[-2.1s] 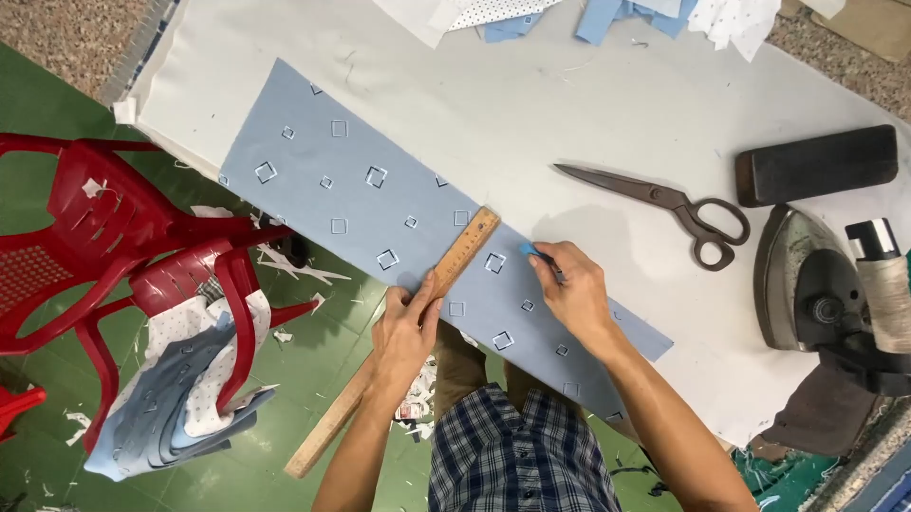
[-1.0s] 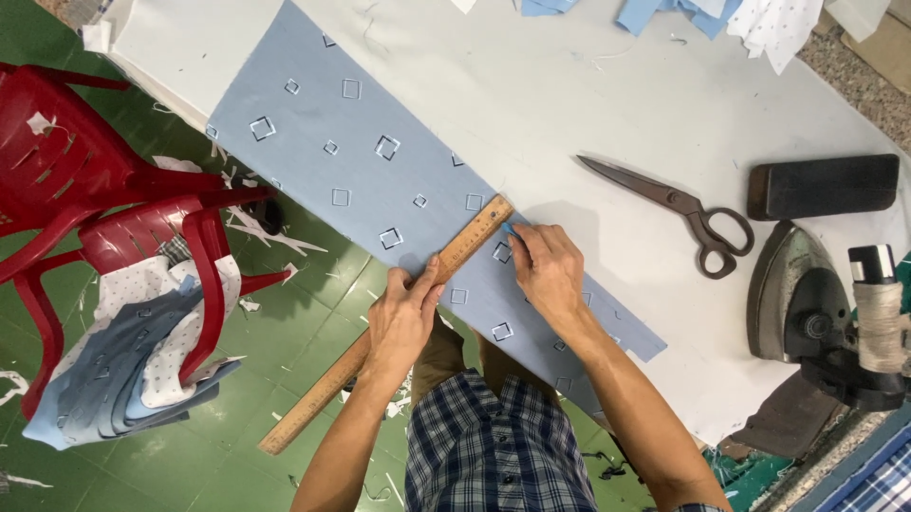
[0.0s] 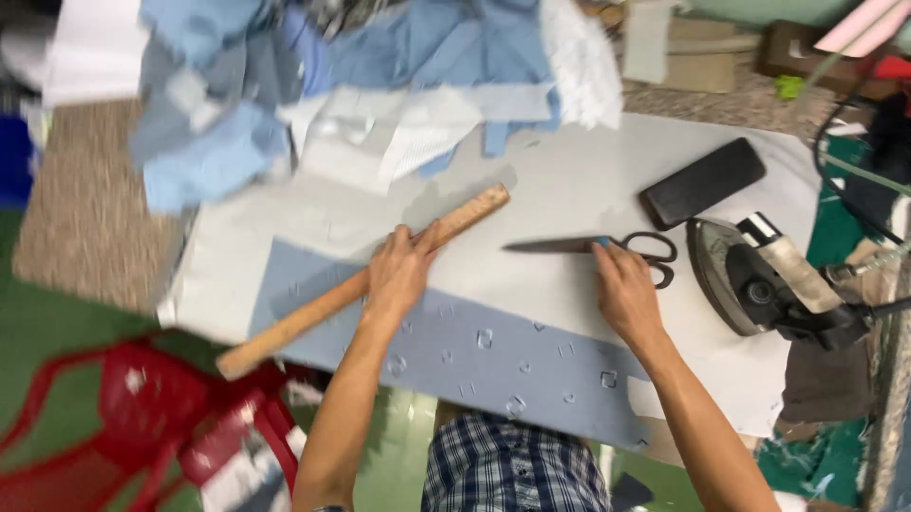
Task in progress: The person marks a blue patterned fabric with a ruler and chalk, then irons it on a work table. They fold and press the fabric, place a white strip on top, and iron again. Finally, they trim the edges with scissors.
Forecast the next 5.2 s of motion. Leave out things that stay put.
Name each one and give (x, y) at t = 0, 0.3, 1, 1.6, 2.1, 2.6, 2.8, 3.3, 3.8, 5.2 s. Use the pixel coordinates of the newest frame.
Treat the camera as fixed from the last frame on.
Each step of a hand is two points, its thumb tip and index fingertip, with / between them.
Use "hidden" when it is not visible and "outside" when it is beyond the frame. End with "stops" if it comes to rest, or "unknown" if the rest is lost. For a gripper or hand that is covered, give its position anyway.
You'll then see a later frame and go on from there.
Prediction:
wooden ruler: (364, 282) (402, 180) (421, 173) stops
blue tailor's chalk: (602, 242) (570, 224) (573, 256) (575, 287) stops
long silver metal straightedge: hidden hidden outside outside outside outside (716, 419) (502, 312) (511, 294) (507, 303)
steam iron with wrapped handle: (762, 282) (762, 282) (762, 282) (762, 282) (762, 282) (762, 282) (762, 282) (762, 282) (768, 280) (778, 253)
left hand: (435, 251)/(438, 224) (464, 190)/(476, 171) (709, 302)/(713, 293) outside outside (678, 261)/(687, 237) (312, 268)/(331, 256) (322, 243)/(324, 251) (328, 238)/(323, 255) (437, 307)/(416, 266)
right hand: (608, 267)/(598, 245) (574, 251)/(568, 229) (710, 399)/(704, 382) outside outside (891, 389)/(883, 384) (730, 398)/(762, 341) (577, 344)/(583, 312) (772, 292)/(779, 270) (629, 377)/(655, 341)

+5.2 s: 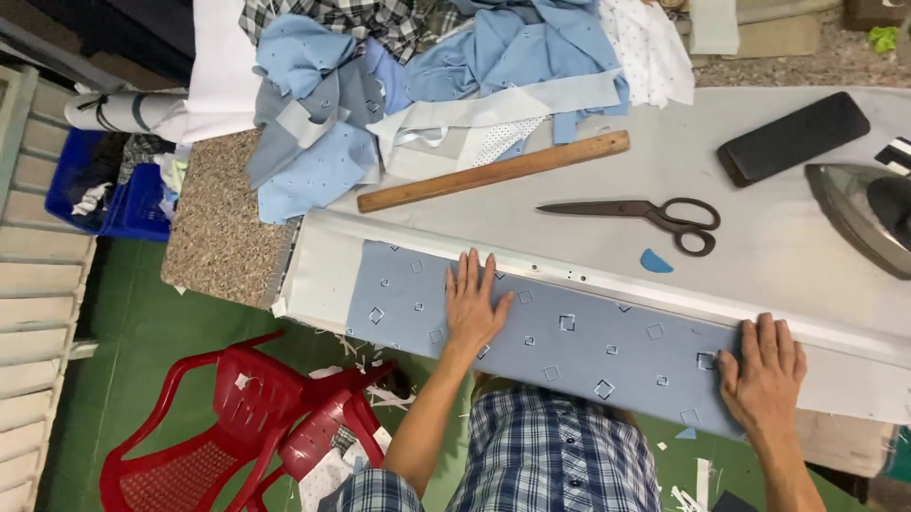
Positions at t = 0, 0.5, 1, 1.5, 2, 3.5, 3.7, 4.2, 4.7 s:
left hand: (512, 291)/(490, 254) (457, 229)/(427, 205) (478, 268)/(461, 240) (492, 290)/(472, 255) (491, 289)/(474, 255) (490, 299)/(473, 269) (522, 345)/(512, 323) (543, 330)/(536, 301) (453, 299)/(447, 276)
right hand: (722, 355)/(749, 318) (720, 355)/(748, 319) (740, 353)/(764, 330) (738, 358)/(778, 332) (733, 359)/(770, 332) (748, 363)/(786, 343) (613, 379)/(616, 368) (558, 331)/(569, 318) (477, 311)/(483, 299)

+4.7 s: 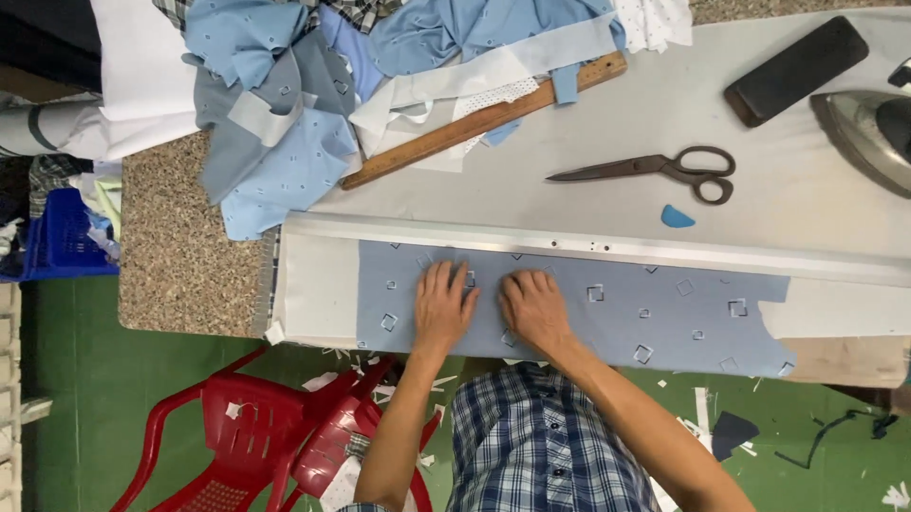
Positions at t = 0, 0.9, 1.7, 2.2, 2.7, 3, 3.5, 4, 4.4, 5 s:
long silver metal straightedge: (605, 247) (605, 247) (605, 247) (610, 248) (597, 247) (599, 246) (600, 244) (598, 313) (591, 295) (592, 294)
grey-blue fabric panel with square pattern: (567, 309) (547, 315) (574, 304) (583, 307) stops
left hand: (477, 288)/(466, 264) (451, 292)/(441, 269) (644, 307)/(642, 282) (537, 252)/(531, 228) (515, 251)/(524, 231) (512, 252)/(524, 230) (507, 248)/(520, 225) (502, 315)/(517, 293) (496, 296)/(513, 276) (473, 285)/(431, 270)
right hand: (501, 295)/(505, 282) (498, 283)/(502, 272) (672, 304)/(678, 291) (767, 275)/(773, 255) (779, 270)/(770, 254) (780, 267)/(771, 251) (793, 271)/(781, 250) (788, 346)/(771, 325) (776, 324)/(765, 304) (826, 336)/(843, 313)

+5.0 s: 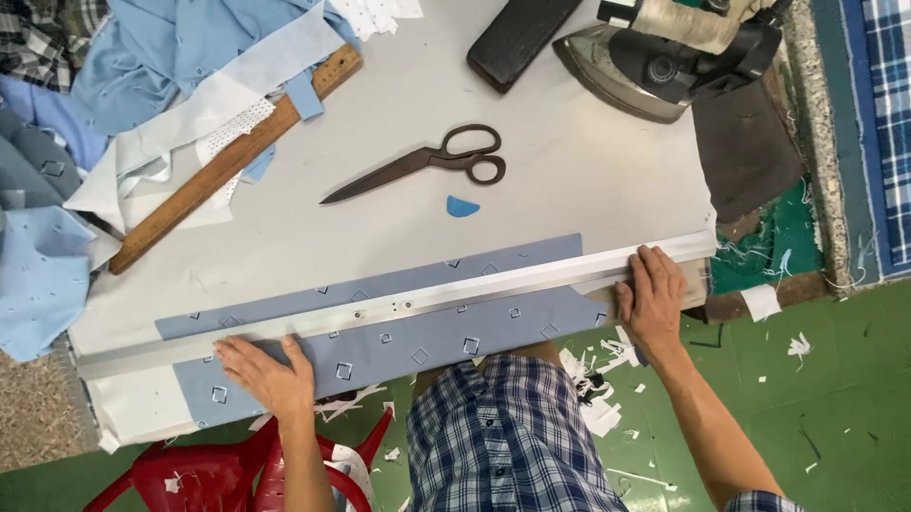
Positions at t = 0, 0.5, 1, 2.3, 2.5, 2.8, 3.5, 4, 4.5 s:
blue tailor's chalk: (461, 206) (461, 206) (461, 206) (461, 206) (461, 206) (461, 206) (461, 206) (461, 204) (300, 301)
long silver metal straightedge: (408, 304) (409, 304) (409, 303) (409, 303) (409, 305) (408, 303) (412, 302) (407, 303) (331, 322)
right hand: (617, 284)/(630, 257) (618, 281)/(630, 255) (623, 281)/(631, 255) (624, 280)/(632, 255) (621, 277)/(629, 255) (624, 278)/(630, 255) (628, 277)/(633, 254) (465, 212)/(470, 196) (309, 302)/(304, 296)

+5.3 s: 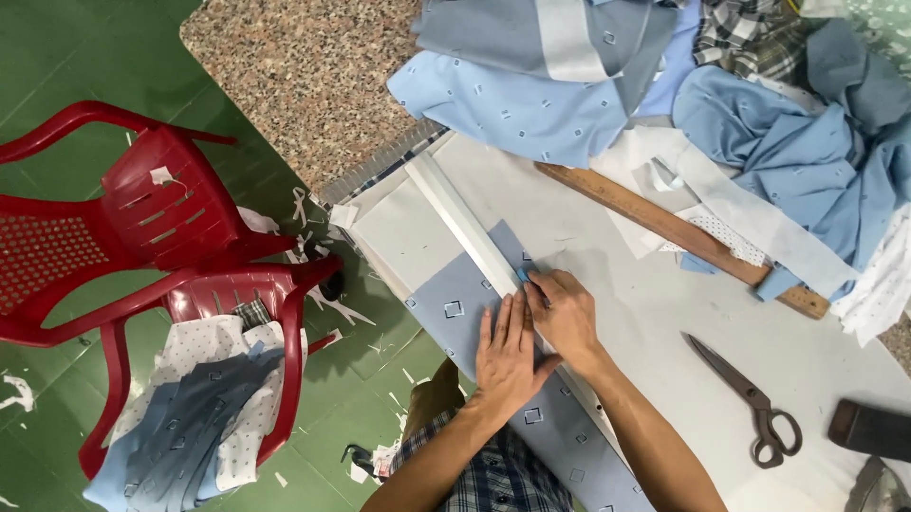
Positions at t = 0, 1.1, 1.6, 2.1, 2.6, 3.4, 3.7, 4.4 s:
blue tailor's chalk: (524, 274) (629, 407) (660, 458) (596, 371) outside (662, 455) outside outside
long silver metal straightedge: (564, 367) (611, 415) (632, 448) (632, 448) (624, 440) (642, 456) (641, 457) (662, 481)
left hand: (565, 353)/(531, 302) (574, 366)/(537, 311) (571, 366)/(532, 313) (570, 362)/(532, 309) (576, 373)/(538, 318) outside outside (663, 511)/(689, 502)
right hand: (528, 284)/(528, 279) (631, 421)/(626, 414) (663, 472)/(658, 460) (600, 382)/(595, 375) outside (661, 471)/(657, 463) outside outside

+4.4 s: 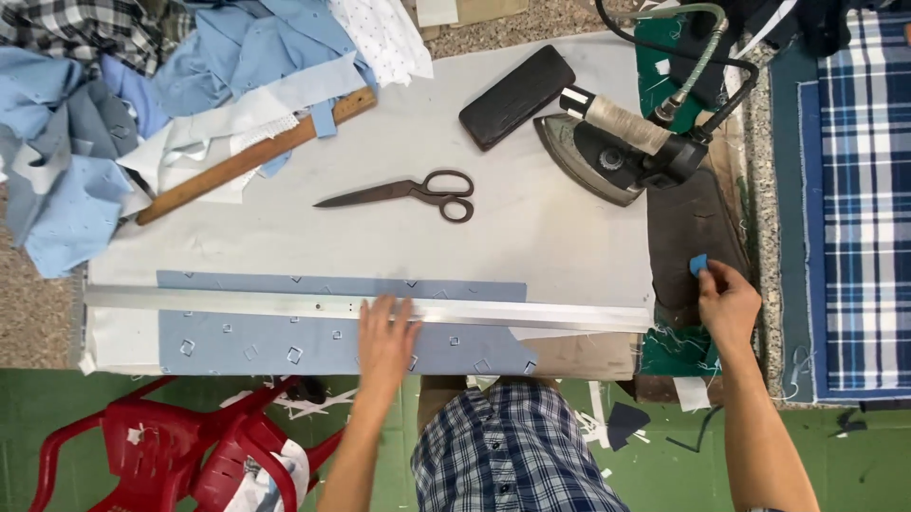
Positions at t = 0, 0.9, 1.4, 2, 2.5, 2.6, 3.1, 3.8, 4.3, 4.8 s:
long silver metal straightedge: (364, 307) (346, 263) (322, 234) stops
grey-blue fabric panel with square pattern: (342, 326) (340, 318) (341, 325) (341, 292) (213, 293) (130, 233) (115, 109) stops
light blue fabric piece: (263, 43) (263, 43) (263, 43) (263, 43) (263, 43) (263, 43) (283, 34) (111, 2) (368, 305) (356, 294)
left hand: (418, 321)/(409, 299) (332, 271)/(335, 257) (299, 297)/(292, 281) (308, 337)/(298, 301) (165, 254)/(172, 234) (42, 207)/(37, 186) (138, 179)/(117, 155) (200, 235)/(197, 219) (344, 293)/(337, 300) (282, 236)/(272, 269)
right hand: (705, 272)/(709, 262) (484, 346)/(486, 335) (479, 338)/(514, 327) (468, 297)/(485, 289) (200, 269)/(194, 249) (214, 247)/(224, 234) (311, 46)/(314, 47) outside (301, 239)/(320, 235) (402, 274)/(406, 276)

